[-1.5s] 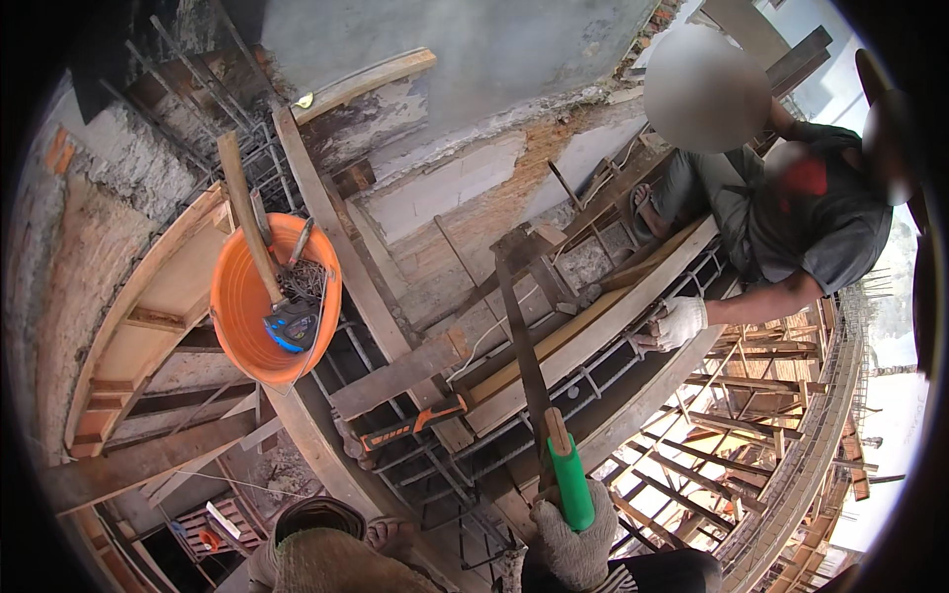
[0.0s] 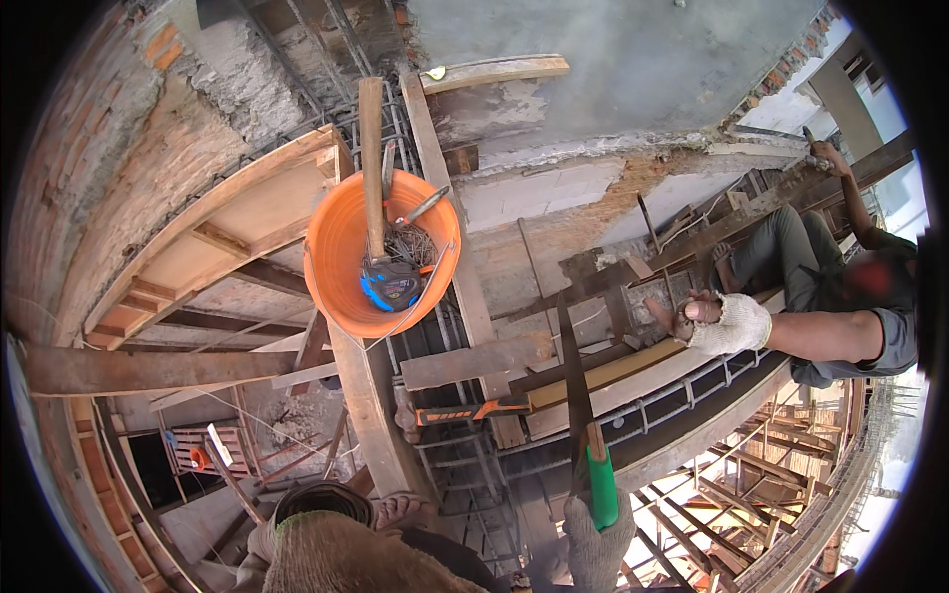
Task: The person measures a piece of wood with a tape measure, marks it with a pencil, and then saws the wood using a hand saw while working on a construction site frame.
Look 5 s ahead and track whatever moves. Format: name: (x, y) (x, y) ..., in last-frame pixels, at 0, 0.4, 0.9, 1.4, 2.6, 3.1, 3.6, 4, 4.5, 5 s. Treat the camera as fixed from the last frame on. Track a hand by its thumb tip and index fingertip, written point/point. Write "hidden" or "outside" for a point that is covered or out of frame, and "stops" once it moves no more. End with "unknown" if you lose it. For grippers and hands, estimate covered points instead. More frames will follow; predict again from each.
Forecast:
hand saw with green handle: (584, 420) (579, 421) (588, 451) (605, 495) (654, 484) (611, 439) (579, 376) (562, 370) (540, 374) (538, 383)
orange bucket of tools: (383, 254) (376, 256) (387, 255) (529, 268) (767, 369) stops
short flat wooden plank: (474, 362) (474, 362) (474, 362) (474, 362) (469, 359) (466, 298) (463, 301) (462, 302) (459, 302) (454, 305)
left hand: outside (373, 356)/(361, 326) (357, 171)/(335, 205) (615, 114)/(536, 154) (505, 370)/(485, 323) (483, 290)/(468, 273) (478, 279)/(451, 269) (489, 273)/(452, 243) (482, 272)/(452, 245) (481, 269)/(452, 244)
right hand: (575, 500)/(586, 495) (570, 503)/(584, 497) (571, 534)/(583, 528) (575, 567)/(596, 548) (610, 569)/(621, 557) (568, 545)/(588, 536) (562, 507)/(585, 509) (547, 489)/(569, 486) (539, 476)/(563, 471) (539, 484)/(558, 480)

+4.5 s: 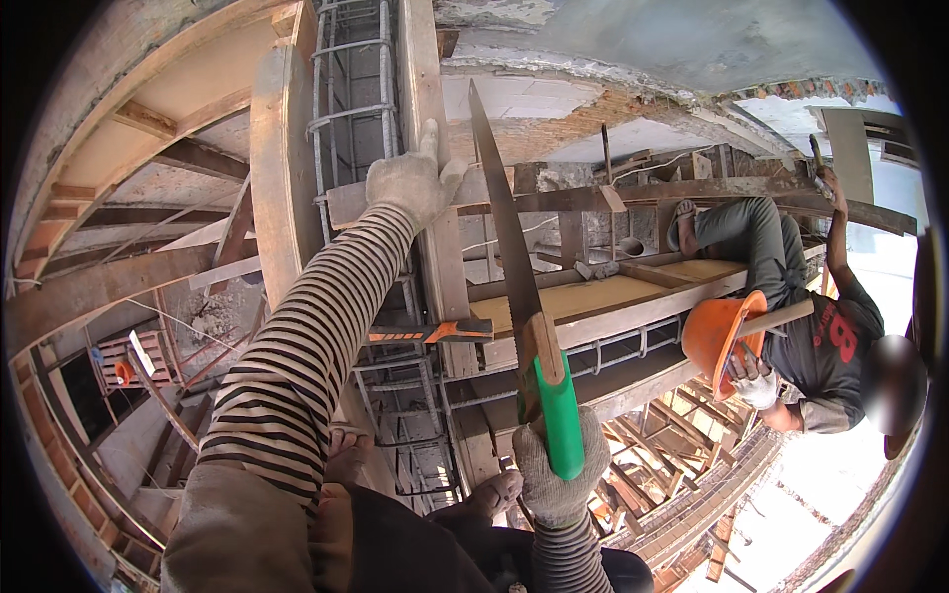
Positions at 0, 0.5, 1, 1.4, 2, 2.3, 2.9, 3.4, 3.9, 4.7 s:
hand saw with green handle: (526, 304) (519, 313) (519, 318) (515, 315) (510, 322) (509, 325) (513, 318) (512, 313) (527, 281) (560, 245)
left hand: (457, 163)/(423, 126) (456, 160)/(423, 124) (448, 158)/(423, 122) (457, 159)/(424, 123) (458, 160)/(422, 123) (460, 161)/(424, 124) (459, 160)/(424, 123) (458, 160)/(424, 124) (457, 160)/(422, 123) (448, 209)/(436, 176)
right hand: (516, 427)/(544, 425) (513, 435)/(535, 432) (510, 444)/(531, 443) (506, 443)/(526, 441) (502, 452)/(521, 449) (501, 465)/(522, 461) (507, 455)/(530, 454) (507, 451)/(529, 446) (509, 398)/(532, 393) (512, 347)/(536, 339)

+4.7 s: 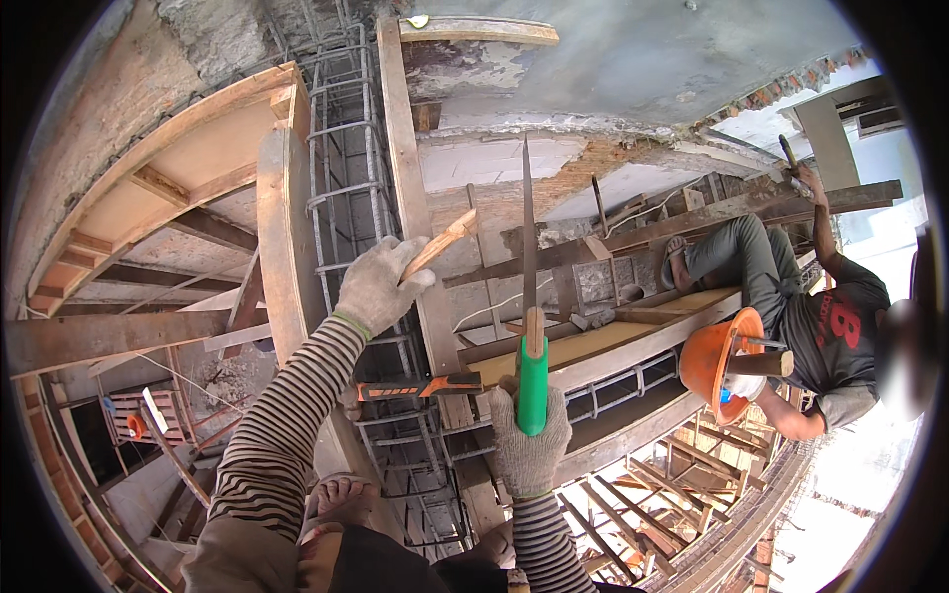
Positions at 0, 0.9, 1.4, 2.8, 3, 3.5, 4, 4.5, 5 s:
hand saw with green handle: (531, 296) (590, 305) (562, 298) (490, 377) (489, 374) (492, 359) (499, 376) (496, 374) (475, 305)
short flat wooden plank: (415, 262) (478, 385) (434, 303) (403, 267) (402, 267) (407, 267) stops
left hand: (432, 274)/(421, 245) (324, 253)/(319, 246) (437, 336)/(437, 270) (442, 246)/(426, 222) stops
right hand: (494, 392)/(518, 385) (526, 378)/(561, 372) (525, 357)/(540, 354) (476, 500)/(507, 497) (481, 499)/(510, 495) (496, 488)/(512, 482) (509, 501)/(524, 484) (506, 497)/(522, 488) (486, 403)/(499, 402)

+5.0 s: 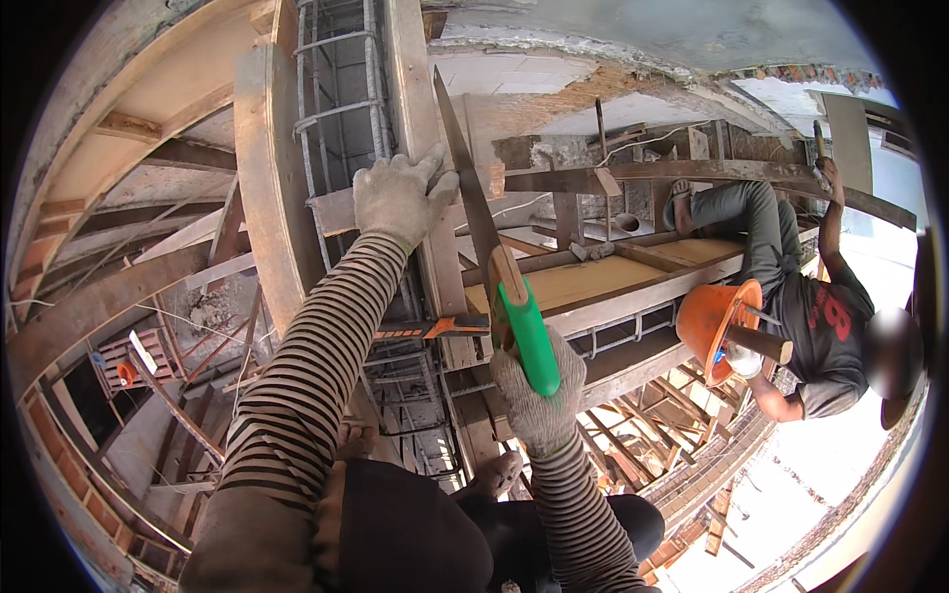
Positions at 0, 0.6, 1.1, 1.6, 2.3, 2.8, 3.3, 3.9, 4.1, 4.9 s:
hand saw with green handle: (489, 249) (484, 220) (476, 225) (472, 216) (501, 320) (485, 235) (479, 183) (492, 297) (490, 266) (503, 357)
left hand: (451, 173)/(432, 144) (438, 157)/(406, 127) (417, 141)/(396, 152) (420, 144)/(395, 149) (420, 144)/(392, 148) (429, 144)/(405, 154) (440, 144)/(415, 151) (420, 138)/(395, 144) (425, 139)/(400, 144) (417, 146)/(392, 150)
right hand: (499, 358)/(511, 356) (486, 319)/(501, 317) (477, 346)/(494, 340) (476, 335)/(493, 325) (522, 454)/(530, 440) (500, 358)/(515, 358) (485, 311)/(501, 308) (509, 428)/(513, 404) (511, 393)/(519, 383) (527, 505)/(534, 466)

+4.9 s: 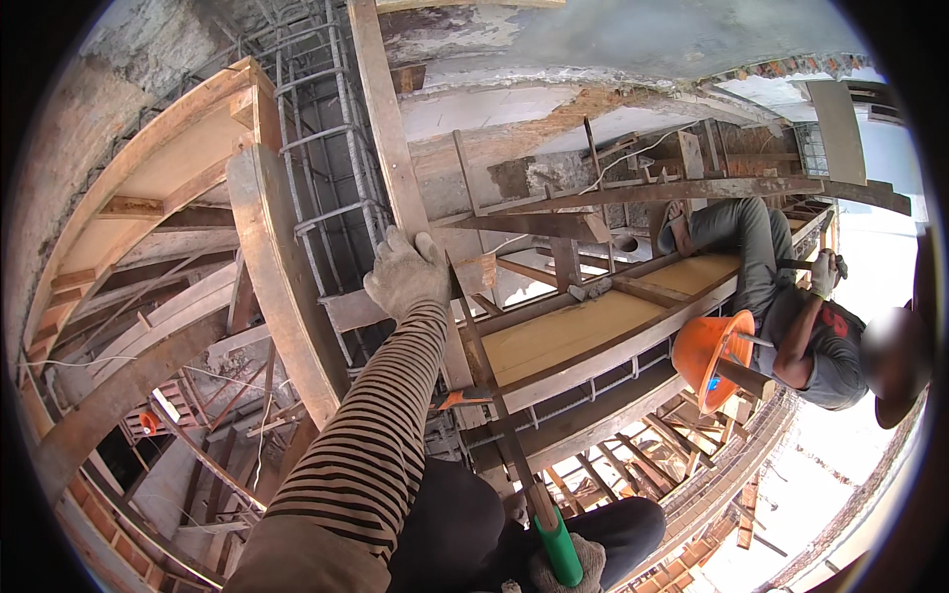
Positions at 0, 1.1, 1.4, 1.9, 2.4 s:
hand saw with green handle: (509, 430) (564, 367) (583, 394) (572, 413) (488, 366)
short flat wooden plank: (411, 294) (392, 296) (383, 291) (375, 280) (370, 397)
left hand: (420, 237)/(397, 240) (423, 233)/(398, 236) (424, 226)/(385, 215) (409, 294)/(364, 254) (438, 461)/(430, 417)
right hand: (532, 544)/(537, 515) (557, 470)/(564, 462) (567, 501)/(570, 484) (540, 515)/(559, 510) (498, 475)/(500, 454)

